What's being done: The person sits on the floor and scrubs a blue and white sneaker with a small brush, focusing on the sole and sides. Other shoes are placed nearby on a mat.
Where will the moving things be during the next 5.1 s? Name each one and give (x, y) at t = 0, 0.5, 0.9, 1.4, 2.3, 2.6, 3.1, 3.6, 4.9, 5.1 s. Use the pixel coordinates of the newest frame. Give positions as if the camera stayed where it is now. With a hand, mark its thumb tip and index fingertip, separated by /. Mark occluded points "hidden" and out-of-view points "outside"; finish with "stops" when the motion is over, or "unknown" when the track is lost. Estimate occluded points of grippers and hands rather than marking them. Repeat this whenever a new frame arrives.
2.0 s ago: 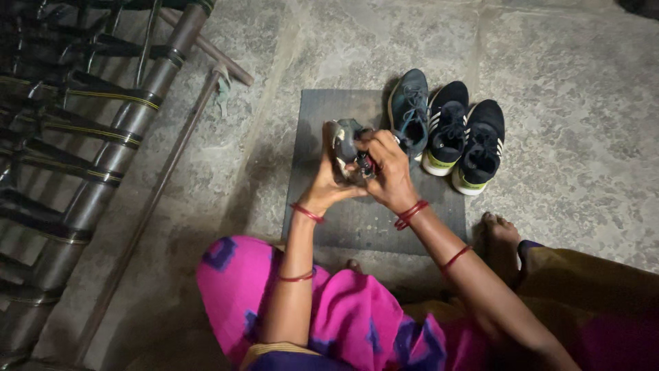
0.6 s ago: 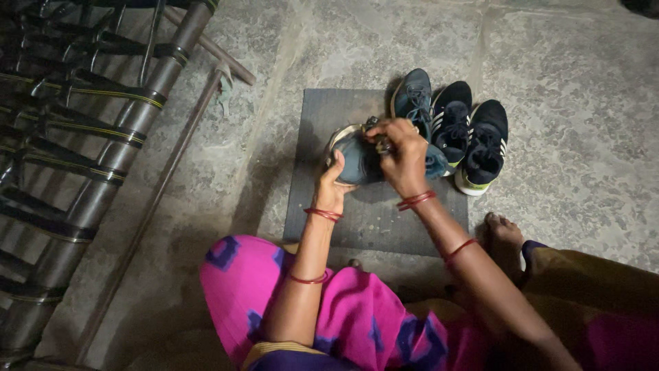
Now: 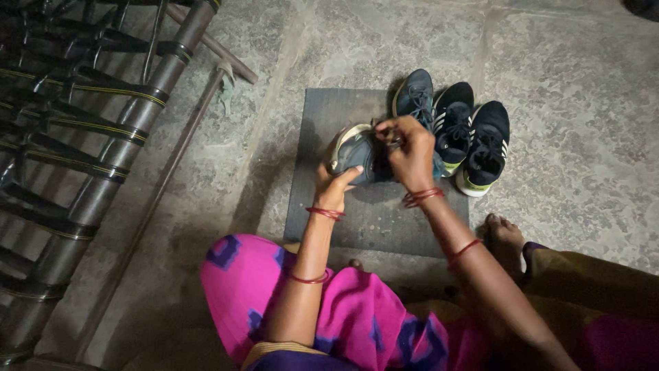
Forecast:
blue and white sneaker: (371, 157) (360, 160) (361, 157) (371, 158) (362, 159) (370, 156) (364, 157) (380, 148) (408, 157) (398, 153)
small dark patterned scrubbing rag: (387, 140) (367, 155) (354, 168) (406, 133) (377, 136) (394, 136) (380, 134) (435, 135) (470, 115) (462, 104)
left hand: (359, 171)/(345, 138) (361, 175)/(350, 137) (356, 168)/(346, 134) (357, 163)/(344, 133) (355, 164)/(343, 134) (353, 167)/(343, 136) (352, 166)/(342, 134) (341, 168)/(330, 134) (375, 190)/(369, 154) (372, 184)/(362, 149)
right hand: (385, 137)/(380, 129) (372, 156)/(359, 148) (365, 170)/(350, 159) (397, 127)/(395, 122) (382, 141)/(373, 130) (402, 139)/(389, 126) (392, 143)/(377, 129) (438, 135)/(435, 129) (472, 116)/(464, 101) (485, 113)/(474, 96)

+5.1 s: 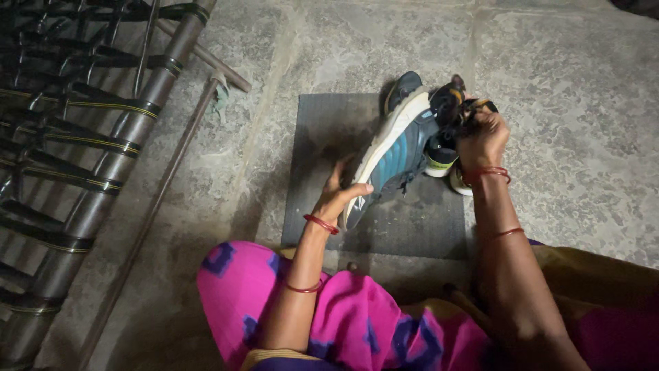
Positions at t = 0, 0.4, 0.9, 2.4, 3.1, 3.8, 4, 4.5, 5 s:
small dark patterned scrubbing rag: (455, 105) (437, 115) (441, 125) (444, 117) (433, 119) (426, 130) (407, 129) (429, 121) (431, 128)
left hand: (369, 188)/(358, 154) (376, 200)/(356, 155) (372, 205)/(355, 155) (378, 195)/(357, 154) (369, 190)/(346, 150) stops
right hand: (479, 114)/(467, 97) (444, 123)/(442, 114) (439, 140)/(441, 96) (436, 118)/(449, 106) (429, 122)/(429, 107) (431, 134)/(418, 124) (422, 135)/(406, 120) (438, 129)/(426, 116) (432, 127)/(423, 117)

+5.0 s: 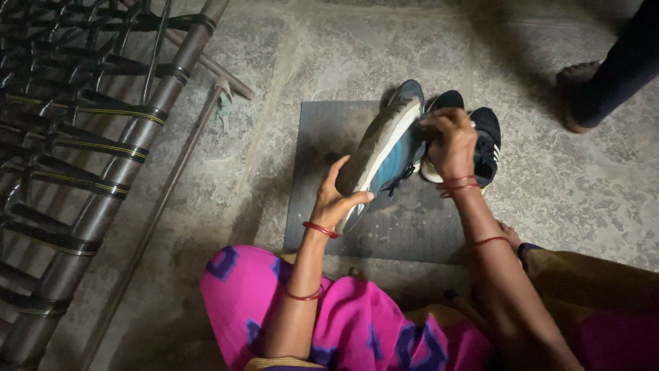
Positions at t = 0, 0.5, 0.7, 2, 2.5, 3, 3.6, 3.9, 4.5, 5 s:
blue and white sneaker: (386, 156) (380, 155) (381, 154) (373, 156) (373, 150) (372, 155) (391, 162) (381, 164) (386, 165) (390, 169)
small dark patterned scrubbing rag: (429, 130) (404, 136) (418, 128) (397, 136) (373, 165) (381, 151) (448, 124) (426, 131) (445, 124) (445, 131)
left hand: (370, 196)/(347, 154) (369, 196)/(347, 154) (368, 192)/(346, 153) (364, 188)/(348, 155) (359, 185)/(346, 155) (361, 188)/(347, 158) (368, 203)/(356, 157) (366, 200)/(353, 157) (367, 200)/(351, 158) (368, 208)/(357, 162)
right hand: (431, 129)/(422, 119) (410, 143)/(395, 130) (425, 133)/(410, 121) (404, 142)/(390, 128) (377, 168)/(360, 155) (387, 156)/(375, 146) (451, 122)/(446, 110) (426, 135)/(418, 122) (451, 129)/(449, 112) (448, 133)/(442, 121)

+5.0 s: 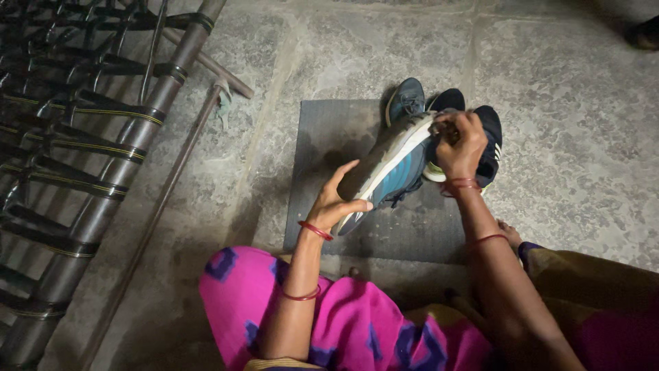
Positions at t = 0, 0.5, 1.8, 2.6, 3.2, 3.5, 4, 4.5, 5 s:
blue and white sneaker: (390, 168) (388, 170) (384, 163) (357, 179) (365, 181) (356, 184) stops
small dark patterned scrubbing rag: (446, 130) (431, 135) (435, 111) (371, 142) (383, 136) (363, 161) (373, 140) (368, 142) (358, 155)
left hand: (369, 207)/(358, 161) (370, 206)/(359, 161) (370, 204)/(342, 144) (367, 189)/(327, 138) (371, 194)/(335, 140) (364, 186)/(328, 138) (370, 190)/(332, 140) (375, 193)/(338, 144) (368, 189)/(331, 140)
right hand: (448, 132)/(443, 120) (431, 138)/(428, 124) (395, 151)/(416, 109) (377, 157)/(366, 145) (384, 134)/(378, 127) (372, 167)/(361, 160) (379, 147)/(371, 139) (378, 148)/(367, 135) (373, 161)/(361, 151)

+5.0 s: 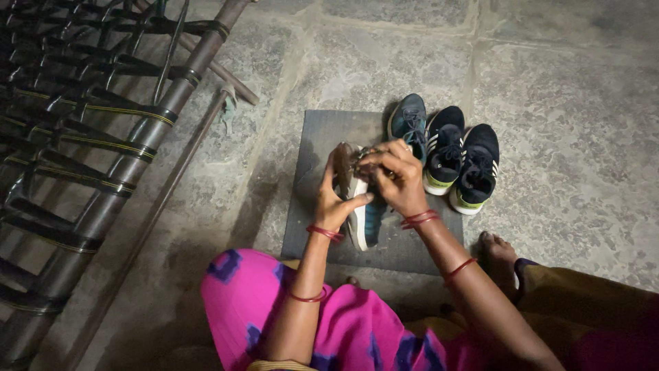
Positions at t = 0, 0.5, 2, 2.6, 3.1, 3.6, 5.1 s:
blue and white sneaker: (360, 194) (361, 191) (370, 190) (371, 190) (368, 176) (351, 178) (358, 181)
small dark patterned scrubbing rag: (364, 164) (378, 157) (386, 154) (389, 157) (390, 149) (368, 162) (372, 169)
left hand: (371, 197)/(337, 148) (373, 199)/(337, 150) (375, 212)/(352, 154) (374, 211)/(352, 152) (361, 189)/(344, 152) (343, 172)/(331, 157) (347, 178)/(340, 158)
right hand: (378, 171)/(367, 160) (388, 159)/(383, 148) (382, 159)/(378, 151) (382, 168)/(381, 160) (384, 156)/(382, 151) (368, 160)/(369, 162) (384, 169)/(368, 163)

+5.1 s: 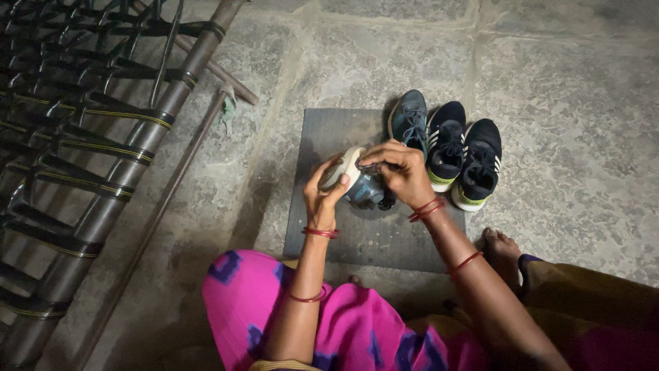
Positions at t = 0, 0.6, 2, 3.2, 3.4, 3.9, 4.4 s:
blue and white sneaker: (357, 179) (357, 180) (360, 181) (362, 178) (357, 176) (352, 171) (351, 167)
small dark patterned scrubbing rag: (372, 167) (373, 160) (373, 162) (401, 150) (374, 155) (385, 152) (391, 168)
left hand: (346, 176)/(339, 156) (347, 177)/(341, 157) (348, 179)/(342, 158) (340, 178)/(335, 156) (338, 177)/(332, 156) (332, 171)/(322, 155) (326, 170)/(318, 152)
right hand: (384, 167)/(367, 161) (388, 162)/(370, 152) (387, 167)/(369, 157) (408, 150)/(395, 135) (389, 161)/(371, 148) (402, 155)/(385, 138) (393, 165)/(381, 153)

